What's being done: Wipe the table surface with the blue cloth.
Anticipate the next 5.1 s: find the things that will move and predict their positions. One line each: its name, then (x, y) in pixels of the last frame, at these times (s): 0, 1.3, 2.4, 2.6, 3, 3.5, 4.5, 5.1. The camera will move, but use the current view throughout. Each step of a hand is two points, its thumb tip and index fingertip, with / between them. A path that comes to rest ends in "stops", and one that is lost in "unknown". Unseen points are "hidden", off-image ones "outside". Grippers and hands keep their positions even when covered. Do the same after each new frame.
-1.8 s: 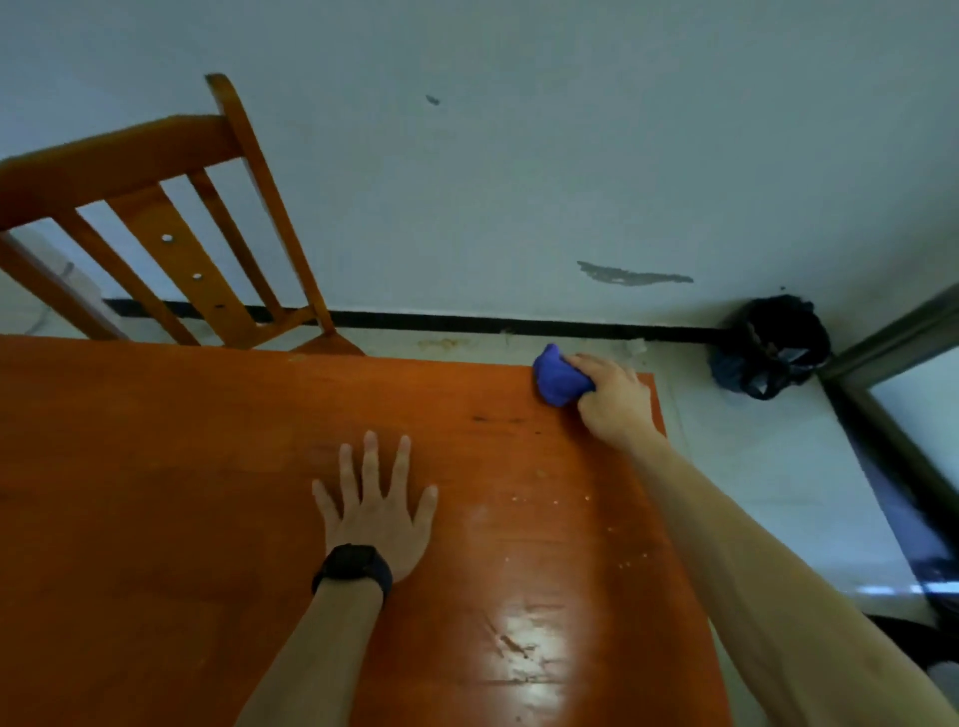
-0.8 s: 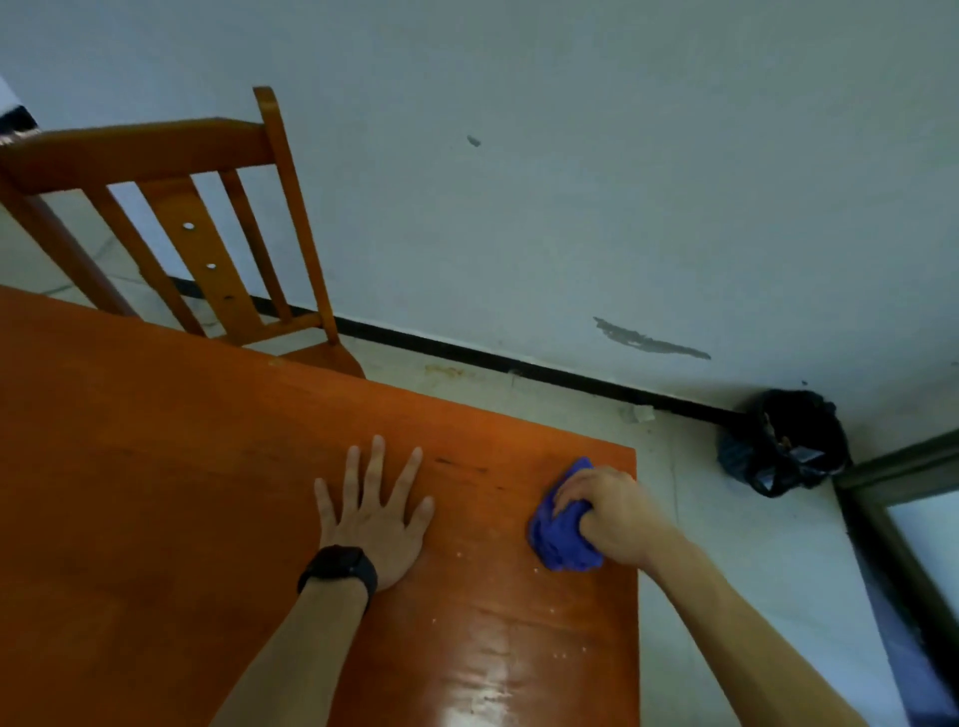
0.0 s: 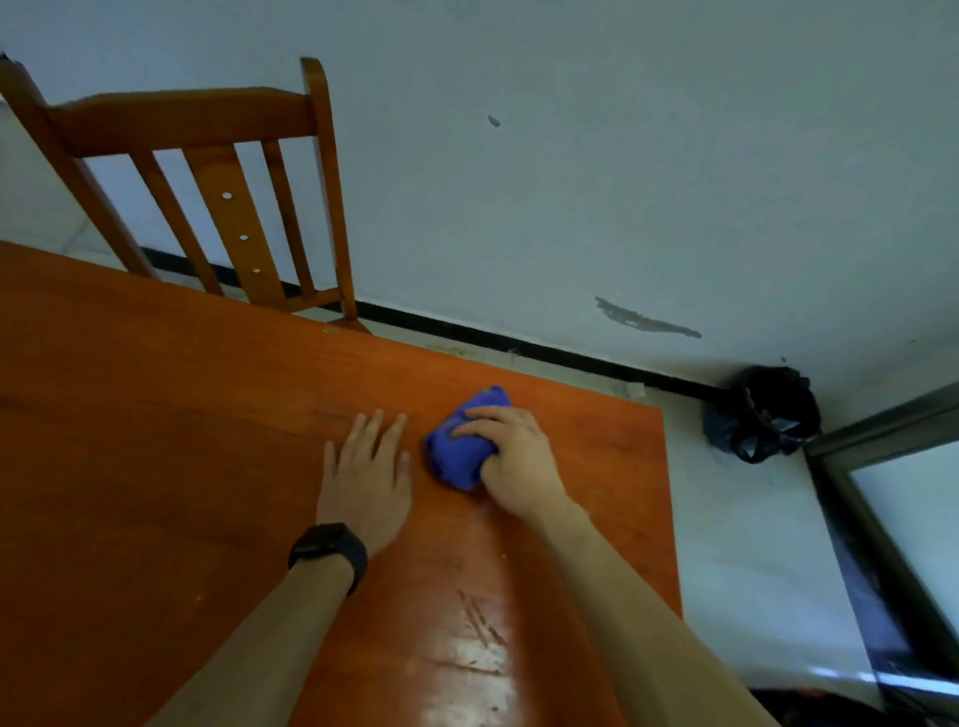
blue cloth: (465, 444) (459, 464) (705, 522) (473, 520) (713, 592) (664, 719) outside outside
left hand: (407, 448)/(400, 407) (304, 516)/(308, 462) (309, 513)/(310, 458) (319, 500)/(316, 453) (391, 566)/(395, 501) (407, 614)/(404, 543) outside/(451, 700) outside
right hand: (491, 465)/(456, 434) (462, 480)/(481, 438) (691, 538)/(717, 503) (461, 559)/(470, 502) (704, 612)/(726, 575) outside/(672, 705) outside outside

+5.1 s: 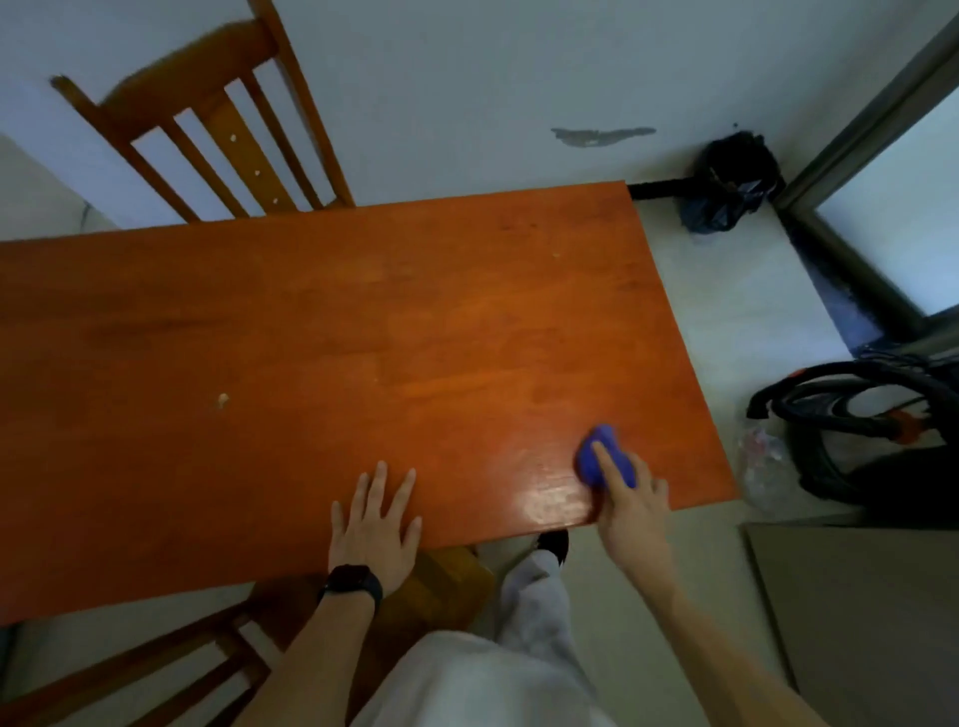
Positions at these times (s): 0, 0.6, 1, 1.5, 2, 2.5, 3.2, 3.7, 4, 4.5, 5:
blue cloth: (602, 457) (299, 460) (285, 377) (469, 348) (554, 431) (606, 478) (697, 404) (642, 332) (608, 324) (599, 179) (754, 156)
left hand: (418, 512)/(407, 465) (250, 489)/(222, 459) (248, 488)/(217, 460) (246, 487)/(215, 461) (257, 491)/(229, 462) (540, 485)/(529, 445) (570, 434)/(536, 409) (584, 348)/(556, 317) (581, 324)/(550, 300) (586, 313)/(548, 299) (678, 284)/(645, 296)
right hand: (610, 502)/(602, 446) (321, 490)/(287, 460) (306, 406)/(278, 369) (469, 385)/(467, 336) (560, 480)/(555, 427) (627, 529)/(605, 472) (729, 439)/(690, 394) (662, 356)/(632, 325) (639, 347)/(601, 322) (608, 190)/(588, 168) (740, 145)/(731, 142)

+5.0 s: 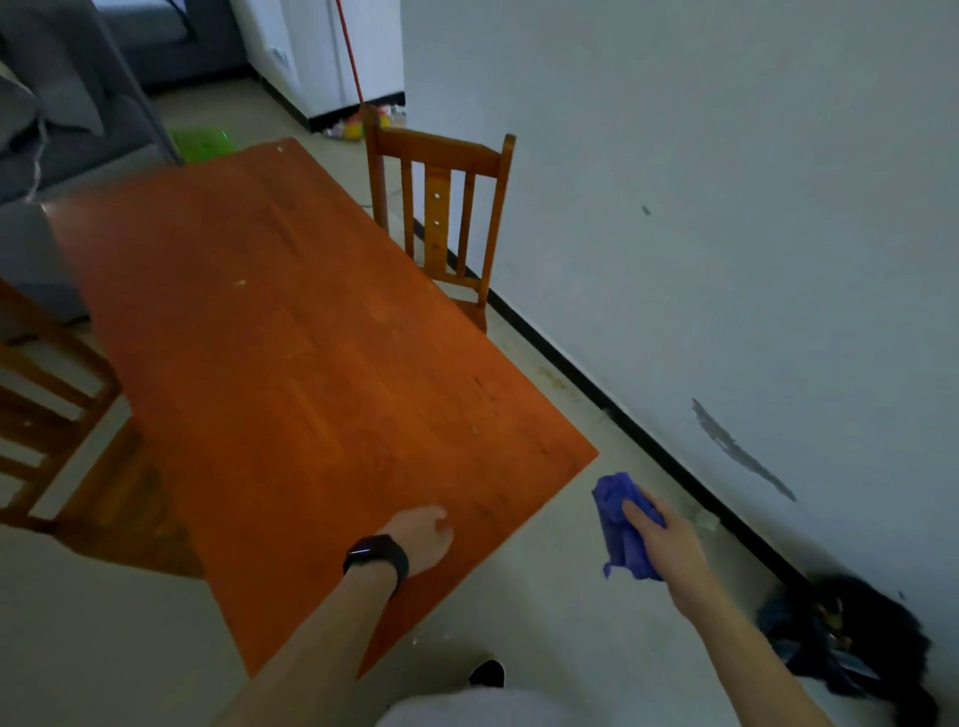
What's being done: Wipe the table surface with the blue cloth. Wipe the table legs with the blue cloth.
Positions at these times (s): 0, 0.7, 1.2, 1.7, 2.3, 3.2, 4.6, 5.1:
blue cloth: (626, 525) (643, 592) (723, 506) (782, 548) (683, 577) (570, 470) (573, 441) (545, 459)
left hand: (452, 527)/(444, 512) (637, 547)/(631, 554) (698, 488)/(696, 500) (746, 528)/(729, 529) (660, 566)/(655, 566) (542, 480)/(514, 480) (586, 467)/(580, 457) (586, 467)/(582, 455)
right hand: (625, 502)/(622, 491) (657, 560)/(641, 541) (717, 486)/(685, 477) (759, 527)/(739, 514) (675, 564)/(648, 549) (572, 462)/(565, 443) (577, 439)/(565, 425) (548, 461)/(538, 447)

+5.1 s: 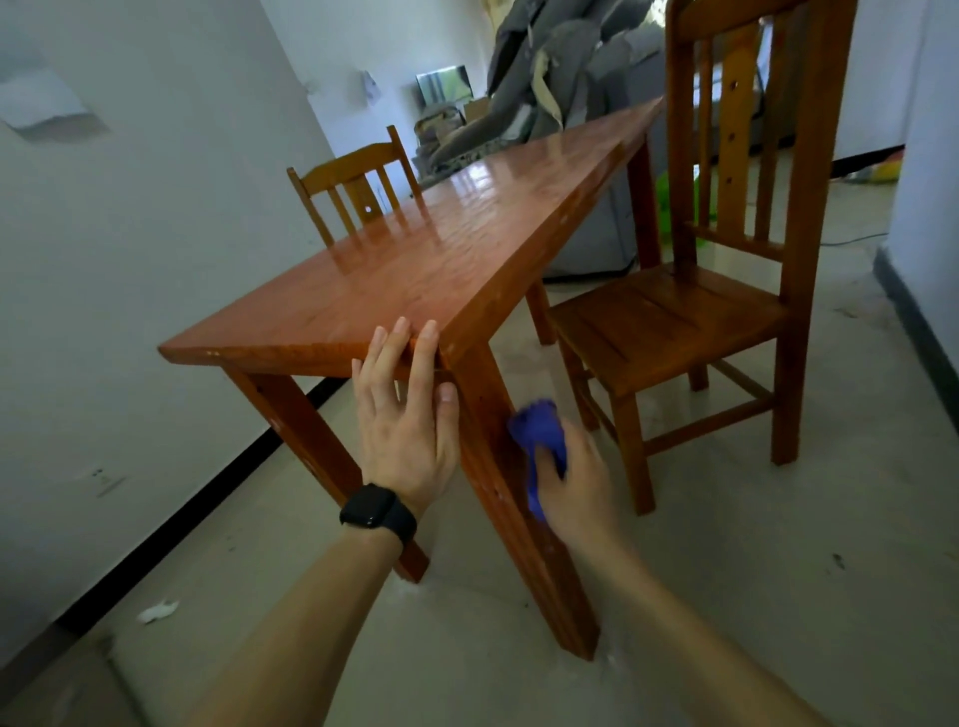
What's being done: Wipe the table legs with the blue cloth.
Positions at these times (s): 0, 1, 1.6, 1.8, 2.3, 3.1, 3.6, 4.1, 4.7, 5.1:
blue cloth: (539, 447) (533, 406) (499, 343) (455, 310) (415, 329) (493, 462) (498, 506) (539, 568) (527, 562) (577, 486)
left hand: (442, 378)/(422, 321) (451, 379)/(425, 320) (439, 406)/(425, 319) (399, 423)/(359, 320) (379, 432)/(336, 333) (453, 512)/(434, 453) (468, 520)/(469, 487) (470, 524)/(484, 496) (464, 511)/(469, 485) (465, 485)/(430, 437)
right hand: (539, 451)/(544, 418) (534, 414)/(537, 368) (510, 346)/(483, 290) (481, 338)/(443, 276) (446, 356)/(395, 311) (506, 498)/(473, 451) (503, 526)/(493, 482) (559, 611)/(522, 574) (536, 591)/(513, 564) (578, 477)/(583, 439)

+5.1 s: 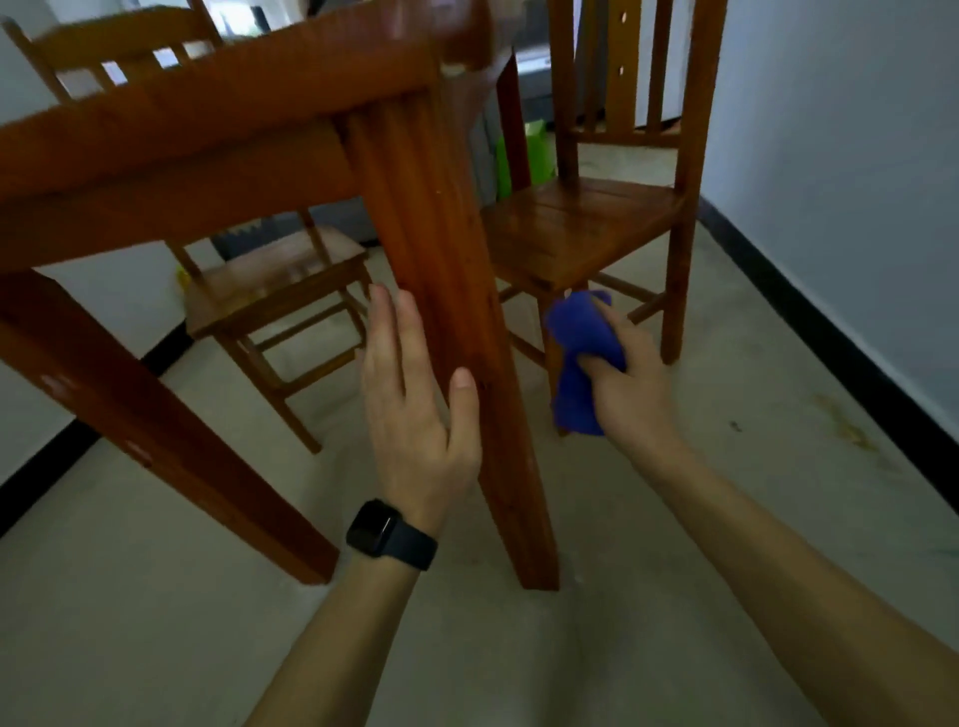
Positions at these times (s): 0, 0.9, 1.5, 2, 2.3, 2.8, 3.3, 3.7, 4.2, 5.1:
blue cloth: (581, 357) (543, 462) (543, 445) (539, 382) (562, 381) (569, 478) (575, 537) (574, 583) (575, 588) (557, 536)
left hand: (459, 364)/(395, 297) (490, 355)/(447, 296) (489, 357)/(443, 297) (489, 357)/(444, 298) (488, 359)/(446, 301) (493, 461)/(475, 409) (510, 460)/(483, 418) (535, 458)/(496, 419) (530, 459)/(497, 421) (479, 470)/(438, 426)
right hand: (582, 345)/(582, 296) (540, 483)/(543, 443) (543, 460)/(536, 420) (525, 389)/(529, 350) (558, 389)/(561, 345) (573, 458)/(578, 433) (577, 529)/(587, 499) (573, 586)/(569, 551) (568, 611)/(553, 566) (554, 536)/(566, 497)

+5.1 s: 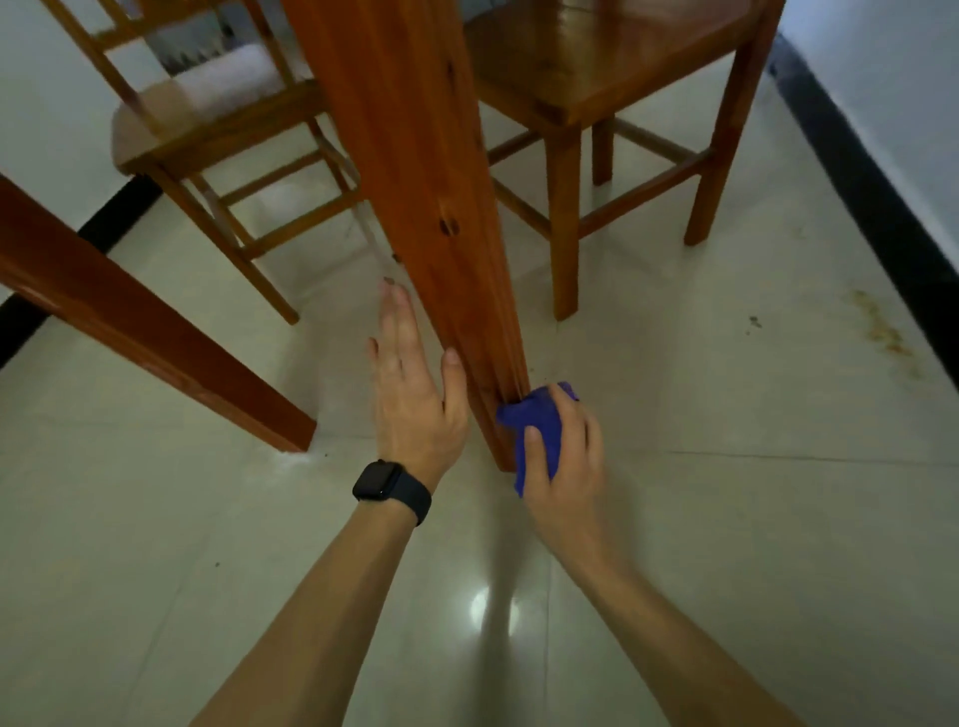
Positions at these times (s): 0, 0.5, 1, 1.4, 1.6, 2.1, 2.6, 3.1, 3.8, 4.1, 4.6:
blue cloth: (536, 427) (505, 311) (490, 339) (463, 320) (429, 218) (443, 430) (356, 237) (381, 331) (462, 486) (490, 544) (505, 455)
left hand: (450, 348)/(399, 289) (423, 349)/(434, 294) (423, 379)/(418, 301) (420, 355)/(439, 311) (411, 360)/(435, 323) (420, 384)/(451, 405) (361, 248)/(350, 217) (379, 323)/(361, 291) (467, 470)/(476, 456) (452, 554)/(494, 514) (439, 517)/(437, 482)
right hand: (534, 427)/(552, 386) (499, 369)/(471, 311) (482, 359)/(490, 295) (467, 350)/(449, 274) (430, 282)/(400, 200) (422, 447)/(434, 392) (425, 214)/(465, 145) (454, 296)/(477, 241) (459, 476)/(476, 444) (468, 523)/(496, 489) (499, 472)/(510, 434)

